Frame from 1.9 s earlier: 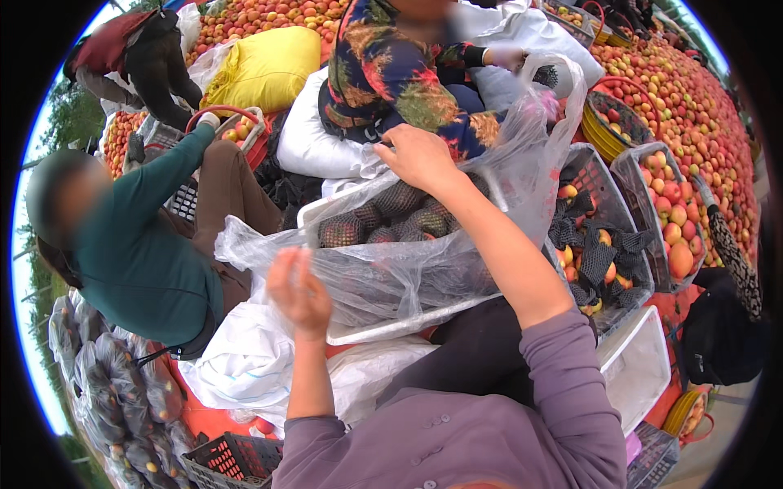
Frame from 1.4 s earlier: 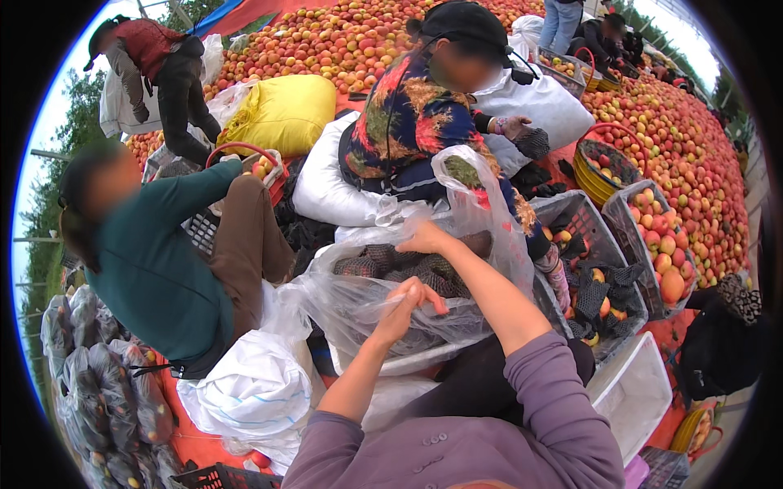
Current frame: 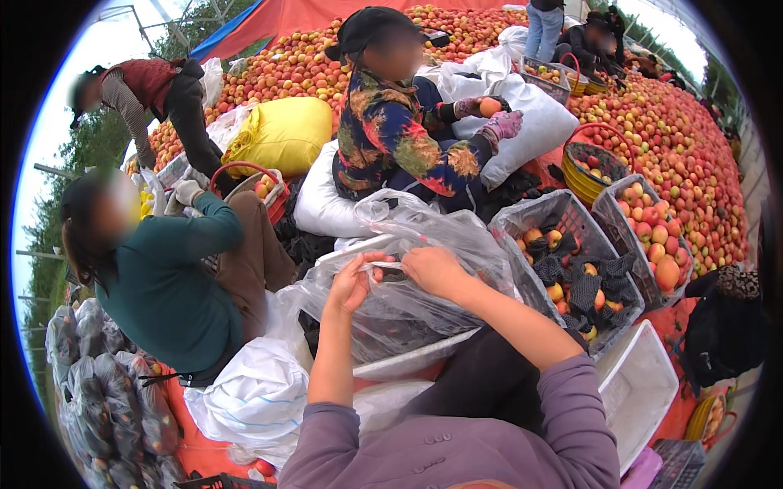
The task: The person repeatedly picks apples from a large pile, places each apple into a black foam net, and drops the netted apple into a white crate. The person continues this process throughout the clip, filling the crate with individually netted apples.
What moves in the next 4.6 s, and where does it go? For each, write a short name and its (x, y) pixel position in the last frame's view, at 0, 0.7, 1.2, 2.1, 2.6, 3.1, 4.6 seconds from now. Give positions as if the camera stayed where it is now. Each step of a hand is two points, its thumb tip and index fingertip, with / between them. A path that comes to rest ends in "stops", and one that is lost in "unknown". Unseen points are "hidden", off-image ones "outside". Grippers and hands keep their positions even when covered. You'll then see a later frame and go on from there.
clear plastic bag of netted apples: (401, 300) (407, 294) (412, 284) (422, 289) (418, 291) (419, 292) (424, 292)
left hand: (364, 252)/(382, 259) (411, 260)/(409, 255) (379, 268)/(390, 284) (406, 238)/(411, 252) (414, 259)/(418, 262) (401, 250)/(407, 256) (403, 254)/(401, 249)
right hand: (406, 269)/(409, 270) (410, 223)/(399, 237) (439, 209)/(443, 223) (428, 256)/(438, 252) (427, 226)/(423, 230) (426, 230)/(417, 242) (414, 252)/(409, 252)

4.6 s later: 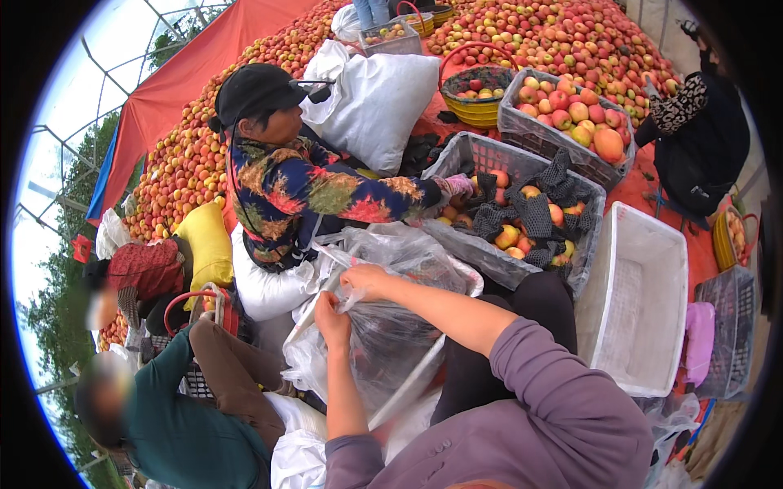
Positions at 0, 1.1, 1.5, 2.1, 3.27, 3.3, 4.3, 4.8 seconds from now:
clear plastic bag of netted apples: (383, 320) (366, 335) (352, 355) (377, 362) (359, 363) (356, 360) (375, 338) (375, 336)
left hand: (343, 300)/(337, 298) (299, 365)/(286, 373) (241, 366)/(237, 374) (356, 356)/(303, 324) (340, 309)/(340, 298) (346, 314)/(344, 299) (311, 313)/(306, 313) (308, 320)/(325, 326)
right hand: (351, 291)/(348, 294) (344, 289)/(341, 280) (343, 263)/(348, 258) (316, 344)/(295, 320) (275, 348)/(264, 344) (270, 339)/(260, 335) (306, 313)/(318, 318) (307, 273)/(302, 273)

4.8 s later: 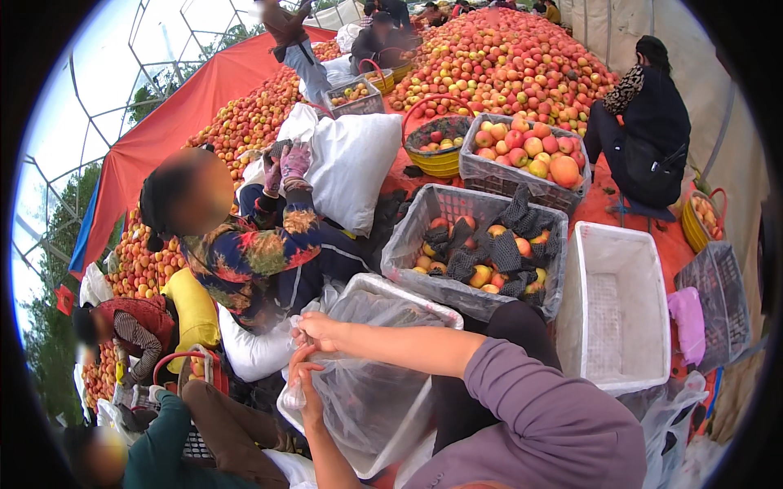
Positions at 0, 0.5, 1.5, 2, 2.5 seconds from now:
left hand: (302, 369)/(319, 375) (292, 411)/(308, 423) (326, 343)/(314, 329) (343, 363)/(348, 361) (328, 367)/(324, 373)
right hand: (296, 328)/(292, 328) (341, 304)/(337, 306) (324, 356)/(332, 356) (288, 351)/(288, 337) (343, 375)/(346, 369)

